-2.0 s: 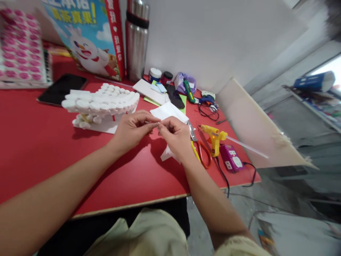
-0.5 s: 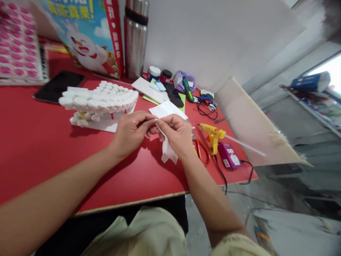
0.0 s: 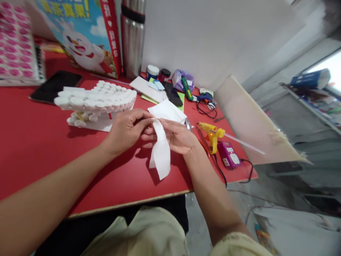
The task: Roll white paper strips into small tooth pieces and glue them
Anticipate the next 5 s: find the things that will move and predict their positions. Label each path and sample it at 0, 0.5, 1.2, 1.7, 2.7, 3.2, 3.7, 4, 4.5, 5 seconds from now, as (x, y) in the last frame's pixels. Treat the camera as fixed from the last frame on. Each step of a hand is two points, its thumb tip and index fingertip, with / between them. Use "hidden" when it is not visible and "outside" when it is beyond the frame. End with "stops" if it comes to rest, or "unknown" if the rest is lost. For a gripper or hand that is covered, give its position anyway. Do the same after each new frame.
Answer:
white tissue paper strip: (161, 149) (169, 147) (164, 148) (167, 145) (166, 146) (161, 128) (168, 142) (168, 142) (163, 127) (163, 148)
right hand: (159, 116)/(153, 123) (153, 120)/(157, 123) (152, 119)/(156, 124) (155, 120)/(158, 123) (158, 120)/(153, 124) (154, 124)/(157, 131) (162, 116)/(151, 122) (158, 118)/(154, 121) (153, 121)/(156, 124) (154, 118)/(155, 125)

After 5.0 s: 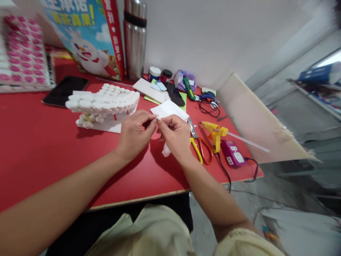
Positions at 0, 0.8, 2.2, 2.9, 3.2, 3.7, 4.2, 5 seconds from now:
white tissue paper strip: (166, 147) (171, 145) (175, 144) (169, 126) (168, 127) (173, 141) (173, 143) (169, 140)
left hand: (156, 120)/(160, 122) (162, 124)/(163, 126) (160, 122)/(160, 123) (160, 121)/(159, 121) (158, 120)/(160, 123) (161, 120)/(162, 120) stops

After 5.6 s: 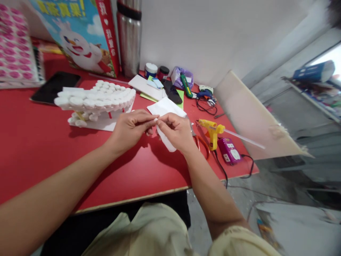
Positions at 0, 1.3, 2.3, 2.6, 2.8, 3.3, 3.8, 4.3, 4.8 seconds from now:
white tissue paper strip: (166, 139) (163, 136) (157, 118) (155, 117) (161, 133) (163, 132) (161, 131) (169, 135) (161, 123)
left hand: (158, 122)/(161, 123) (154, 117)/(160, 120) (157, 118)/(160, 120) (155, 117)/(158, 121) (154, 117)/(161, 119) (160, 119)/(161, 117) (159, 121)/(159, 122) (157, 118)/(160, 116) (156, 118)/(157, 118)
right hand: (155, 122)/(157, 127) (152, 117)/(155, 123) (154, 119)/(158, 128) (153, 120)/(154, 129) (153, 119)/(153, 125) (157, 118)/(157, 124) (154, 120)/(156, 126) (161, 115)/(147, 114) (154, 118)/(151, 125)

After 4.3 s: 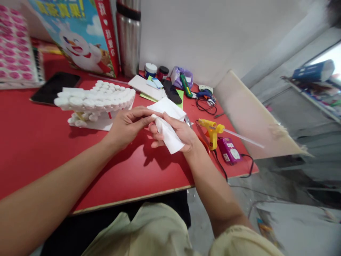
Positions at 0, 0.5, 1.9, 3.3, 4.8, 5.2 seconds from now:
white tissue paper strip: (168, 135) (160, 123) (157, 120) (162, 128) (156, 119) (164, 128)
left hand: (156, 118)/(159, 116) (156, 118)/(156, 118) (157, 121)/(159, 121) (157, 119)/(156, 119) (157, 120)/(160, 125) (155, 118)/(158, 119)
right hand: (160, 115)/(146, 114) (153, 118)/(151, 125) (155, 118)/(151, 124) (153, 119)/(156, 121) (155, 119)/(157, 126) (162, 107)/(149, 117)

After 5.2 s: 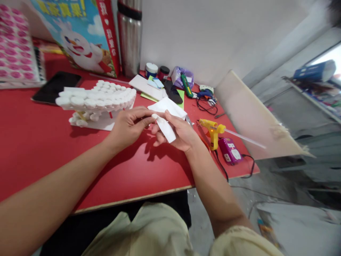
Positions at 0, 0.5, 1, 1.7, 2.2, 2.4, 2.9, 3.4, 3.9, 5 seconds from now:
white tissue paper strip: (165, 128) (162, 120) (161, 122) (162, 121) (163, 126) (164, 124) (157, 117) (161, 122) stops
left hand: (156, 118)/(159, 119) (159, 118)/(158, 117) (160, 121)/(156, 120) (158, 121)/(159, 121) (157, 118)/(156, 118) (158, 118)/(157, 118) (157, 116)/(156, 119) (159, 118)/(156, 118) (162, 127)/(153, 123) (160, 122)/(157, 119)
right hand: (163, 106)/(150, 116) (157, 118)/(160, 125) (157, 121)/(153, 125) (157, 120)/(155, 126) (166, 109)/(152, 121) (161, 114)/(155, 120) (158, 119)/(155, 115) (158, 121)/(159, 126) (158, 124)/(155, 128) (157, 122)/(157, 125)

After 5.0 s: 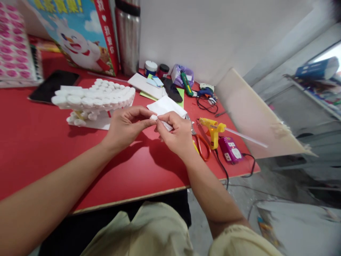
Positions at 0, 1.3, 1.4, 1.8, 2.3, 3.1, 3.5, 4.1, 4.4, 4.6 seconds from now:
white tissue paper strip: (160, 122) (156, 116) (157, 117) (155, 116) (157, 116) (159, 118) (161, 121) (157, 118) (158, 121) (160, 118)
right hand: (157, 121)/(156, 124) (157, 117)/(152, 118) (158, 118)/(152, 120) (157, 119)/(149, 120) (159, 117)/(153, 119) (161, 109)/(151, 119) (159, 110)/(157, 121) (156, 122)/(154, 123) (156, 116)/(153, 118) (154, 117)/(155, 118)

